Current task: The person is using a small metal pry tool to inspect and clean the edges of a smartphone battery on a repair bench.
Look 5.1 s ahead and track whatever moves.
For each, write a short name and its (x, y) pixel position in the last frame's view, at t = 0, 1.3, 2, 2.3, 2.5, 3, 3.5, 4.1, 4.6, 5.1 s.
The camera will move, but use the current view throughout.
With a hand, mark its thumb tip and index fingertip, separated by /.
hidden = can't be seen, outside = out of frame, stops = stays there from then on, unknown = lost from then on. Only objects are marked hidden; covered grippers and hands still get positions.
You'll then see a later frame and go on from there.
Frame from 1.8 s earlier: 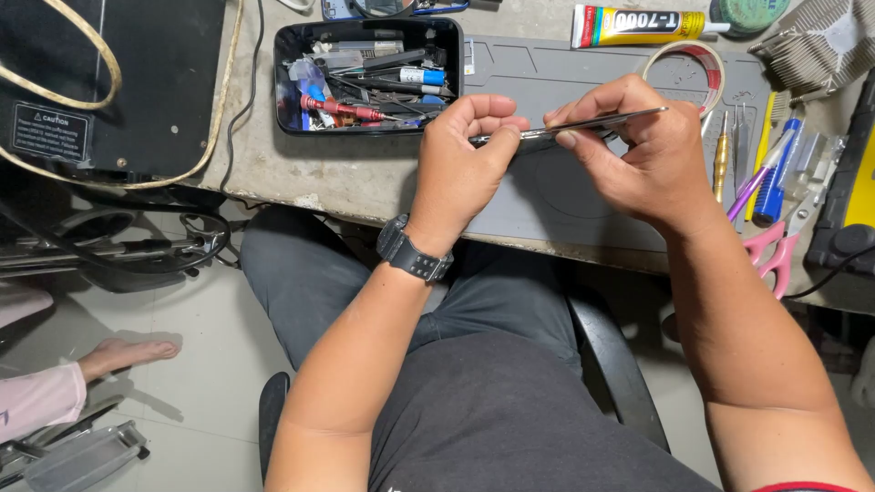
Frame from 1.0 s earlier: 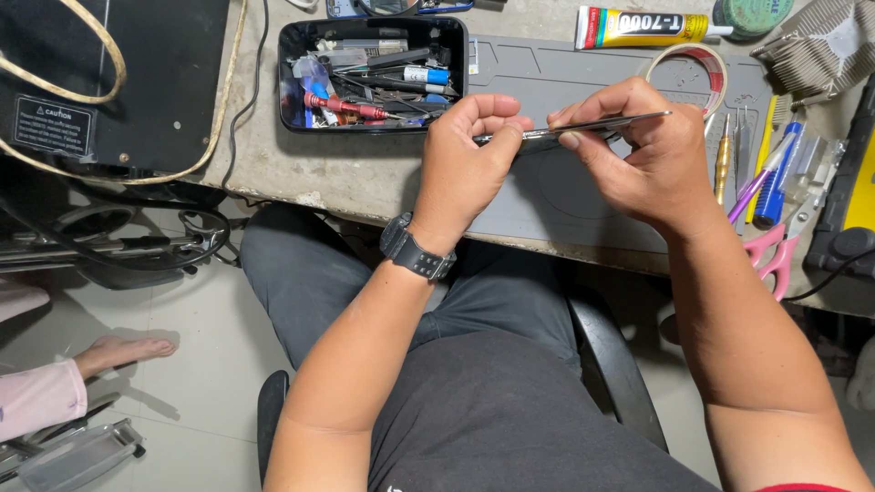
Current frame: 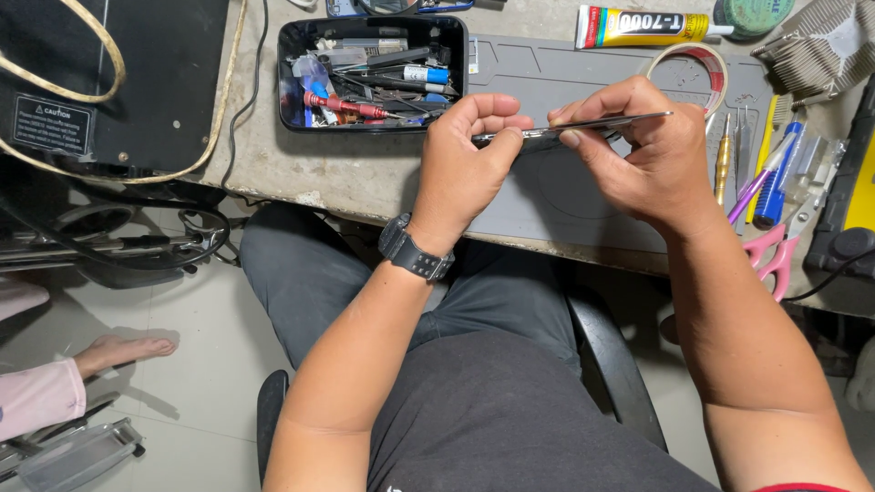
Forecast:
metal tweezers (pry tool): (607, 122) (614, 121) (612, 122) (610, 123) (610, 123) (611, 124) (616, 120) (625, 109) (625, 102) (624, 100)
right hand: (562, 129)/(583, 119) (567, 126)/(587, 116) (565, 129)/(586, 120) (563, 130)/(583, 120) (564, 131)/(584, 121) (565, 131)/(585, 121) (570, 128)/(590, 118) (581, 118)/(616, 104) (578, 103)/(607, 102) (578, 103)/(607, 105)

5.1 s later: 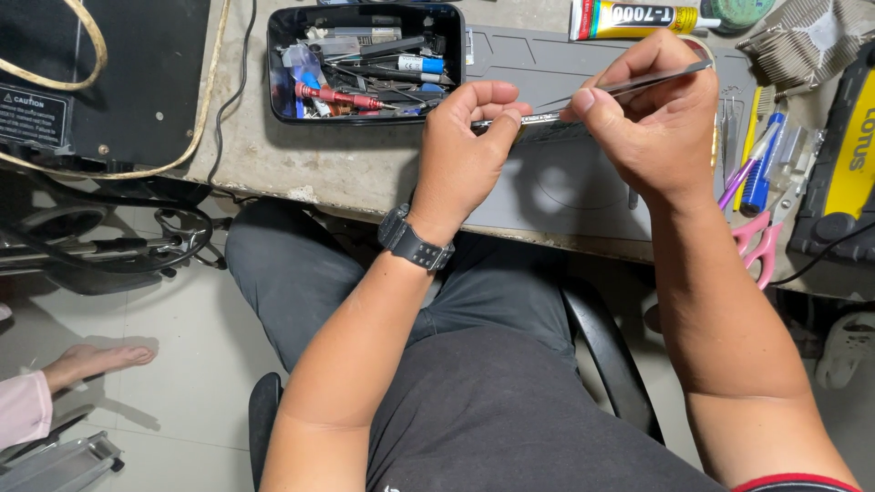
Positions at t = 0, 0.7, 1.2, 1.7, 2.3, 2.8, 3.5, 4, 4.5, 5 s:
metal tweezers (pry tool): (625, 87) (620, 87) (623, 96) (621, 82) (749, 117) (644, 182) (617, 184) (615, 185) (627, 190) (646, 131)
right hand: (579, 91)/(609, 92) (573, 92)/(604, 95) (575, 103)/(603, 108) (582, 84)/(589, 96) (709, 104)/(721, 109) (620, 174)/(630, 167) (604, 172)/(614, 171) (601, 171)/(611, 172) (605, 172)/(621, 176) (601, 134)/(630, 124)

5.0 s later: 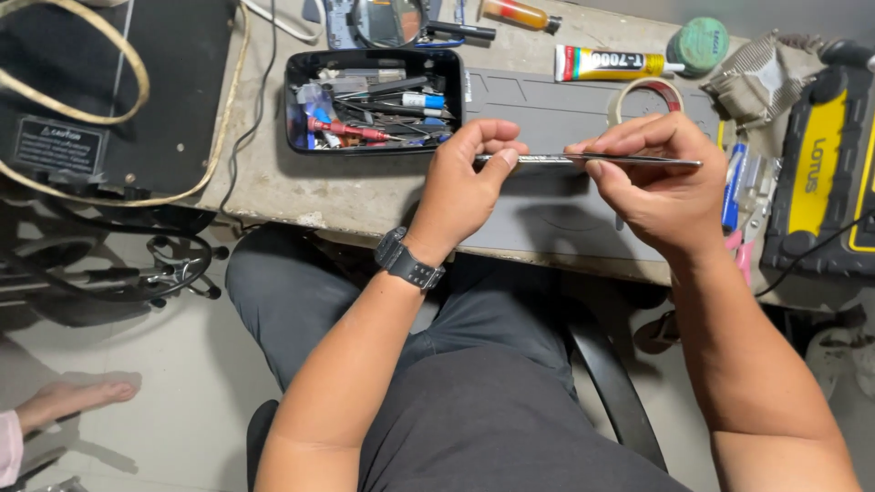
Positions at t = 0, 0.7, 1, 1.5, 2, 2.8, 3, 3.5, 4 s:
metal tweezers (pry tool): (632, 160) (601, 150) (601, 146) (600, 152) stops
right hand: (592, 163)/(617, 154) (567, 158)/(587, 151) (569, 161)/(587, 150) (572, 166)/(586, 154) (573, 164)/(588, 150) (572, 169)/(583, 153) stops

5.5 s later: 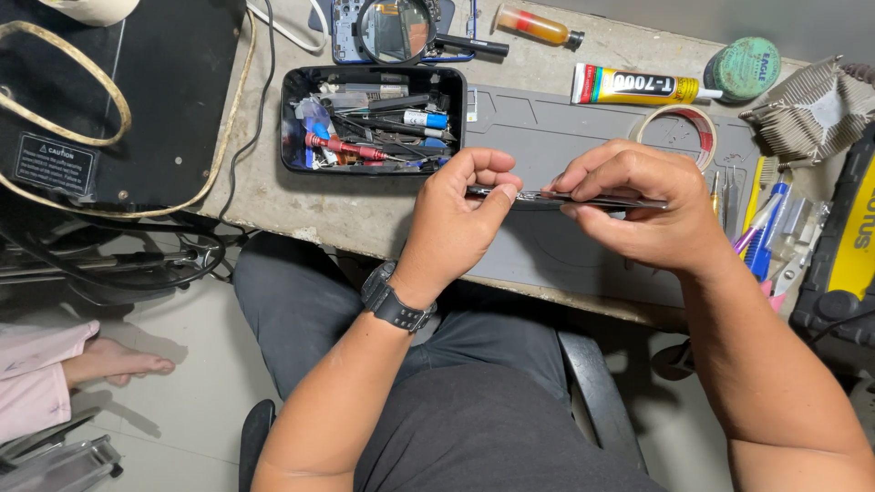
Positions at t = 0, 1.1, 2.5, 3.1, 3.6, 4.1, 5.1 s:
metal tweezers (pry tool): (602, 201) (610, 192) (626, 216) (642, 213) (647, 228) (638, 233) (608, 204)
left hand: (508, 186)/(509, 168) (507, 189)/(514, 161) (505, 186)/(513, 160) (510, 189)/(525, 159) (508, 203)/(529, 172) (511, 203)/(532, 173) (506, 189)/(502, 141)
right hand: (568, 206)/(576, 201) (569, 200)/(584, 189) (578, 214)/(598, 206) (607, 206)/(631, 196) (614, 223)/(640, 219) (604, 229)/(632, 227) (572, 203)/(602, 185)

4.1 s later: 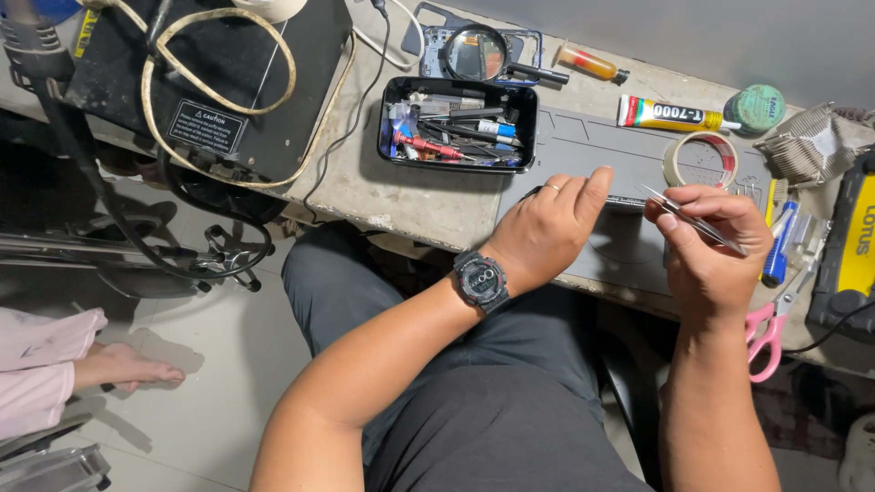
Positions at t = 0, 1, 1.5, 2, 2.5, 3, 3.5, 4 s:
thin dark smartphone: (611, 202) (600, 194) stops
metal tweezers (pry tool): (694, 221) (667, 198) (653, 198) (653, 199) (652, 200) (666, 194) (664, 174) (660, 164)
left hand: (581, 196)/(605, 170) (575, 186)/(573, 147) (576, 184)/(573, 149) stops
right hand: (663, 219)/(689, 216) (637, 197)/(661, 183) (623, 195)/(647, 187) (622, 195)/(644, 187) (621, 197)/(643, 189) (638, 193)/(658, 180) (632, 183)/(659, 156) (627, 178)/(640, 159)

